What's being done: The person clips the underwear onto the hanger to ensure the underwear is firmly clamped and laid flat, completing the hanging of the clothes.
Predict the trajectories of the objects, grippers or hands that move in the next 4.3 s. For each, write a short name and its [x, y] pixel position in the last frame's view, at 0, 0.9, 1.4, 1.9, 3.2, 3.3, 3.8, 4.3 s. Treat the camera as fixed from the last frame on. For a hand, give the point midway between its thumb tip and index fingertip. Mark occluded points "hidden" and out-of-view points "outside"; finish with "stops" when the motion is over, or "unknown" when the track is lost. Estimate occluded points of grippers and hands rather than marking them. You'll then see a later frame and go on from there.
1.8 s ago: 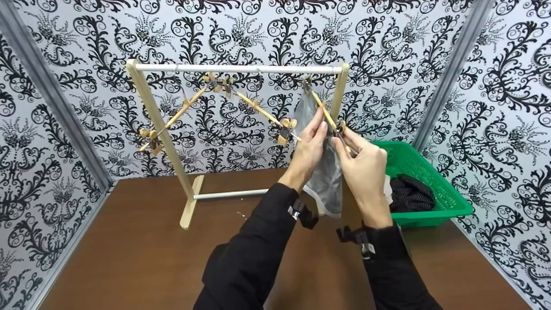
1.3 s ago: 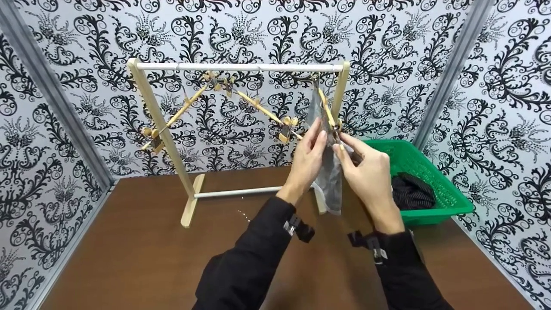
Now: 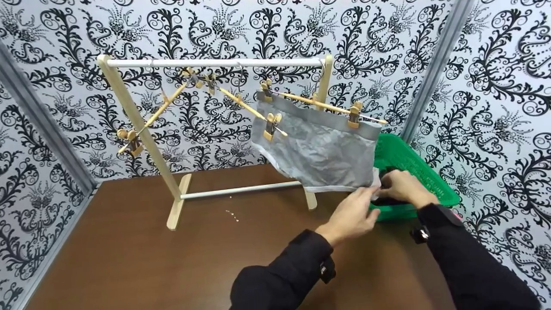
pink underwear with white waistband: [376, 181] [370, 173] [376, 180] [371, 184] [237, 245] [229, 235] [234, 227] [229, 235]
left hand: [380, 199] [365, 201] [364, 196] [360, 192] [228, 229] [222, 222] [229, 215] [200, 208]
right hand: [381, 193] [374, 185] [373, 154] [369, 147] [268, 224] [258, 235] [235, 249] [265, 219]

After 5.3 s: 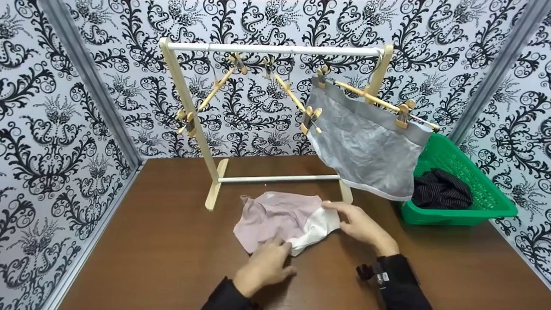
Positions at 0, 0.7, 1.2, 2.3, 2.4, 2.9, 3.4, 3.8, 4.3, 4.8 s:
pink underwear with white waistband: [282, 220] [278, 213] [275, 215] [285, 219] [288, 217] [284, 229] [286, 213] [288, 217] [276, 243] [277, 233]
left hand: [295, 264] [287, 238] [281, 223] [252, 226] [251, 221] [249, 226] [231, 203] [224, 198] [229, 202] [243, 205]
right hand: [334, 217] [317, 240] [324, 229] [337, 204] [338, 202] [346, 196] [349, 193] [354, 191] [325, 199] [313, 196]

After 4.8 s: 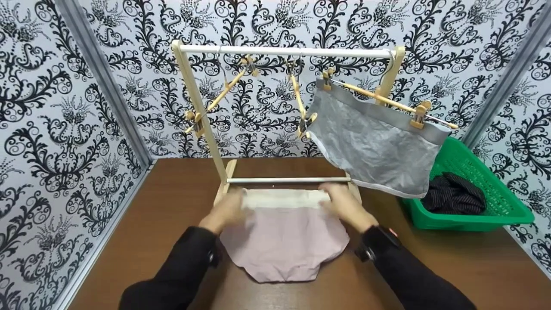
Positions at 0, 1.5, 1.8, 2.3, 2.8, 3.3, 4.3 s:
left hand: [251, 205] [264, 253] [264, 254] [261, 244] [259, 233] [264, 210] [303, 94]
right hand: [321, 198] [318, 247] [319, 250] [319, 240] [318, 228] [314, 214] [314, 115]

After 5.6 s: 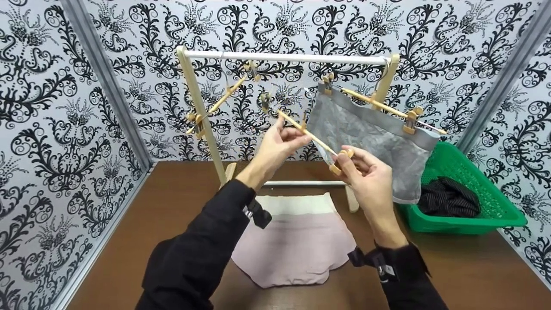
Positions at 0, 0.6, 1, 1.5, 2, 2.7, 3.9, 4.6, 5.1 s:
wooden clip hanger: [304, 132] [304, 143] [296, 161] [290, 177] [286, 192] [292, 196] stops
left hand: [298, 126] [280, 144] [249, 147] [247, 173] [246, 190] [254, 193] [252, 202] [247, 207] [251, 208]
right hand: [343, 154] [348, 158] [340, 163] [328, 173] [320, 192] [328, 196] [327, 196] [259, 193] [254, 198]

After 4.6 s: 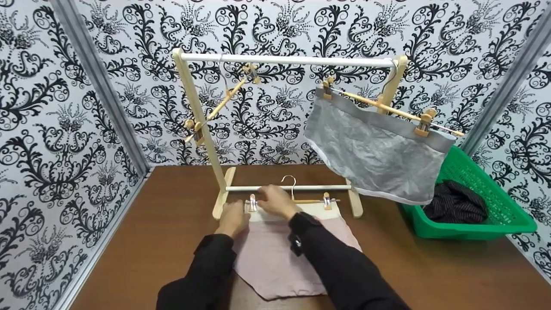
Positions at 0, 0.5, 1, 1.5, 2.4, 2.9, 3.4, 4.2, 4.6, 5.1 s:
left hand: [248, 214] [252, 215] [252, 208] [257, 206] [255, 203] [251, 208] [251, 207] [251, 201] [250, 203] [250, 197]

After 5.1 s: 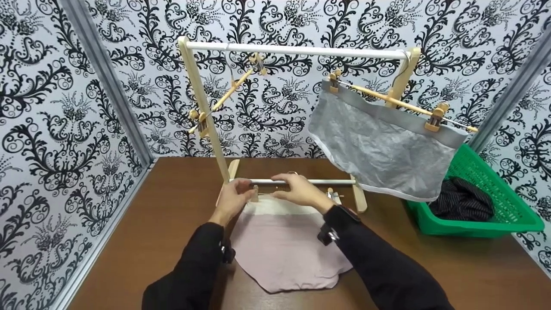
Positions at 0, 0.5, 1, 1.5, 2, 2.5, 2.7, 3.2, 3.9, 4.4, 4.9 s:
pink underwear with white waistband: [287, 245] [303, 244] [303, 244] [315, 246] [314, 245] [316, 244] [317, 244] [314, 245] [313, 239] stops
left hand: [254, 190] [286, 192] [320, 199] [326, 207] [329, 199] [331, 196] [334, 198] [334, 192] [331, 178] stops
right hand: [273, 189] [317, 204] [339, 214] [339, 219] [338, 208] [339, 210] [340, 209] [338, 206] [334, 194] stops

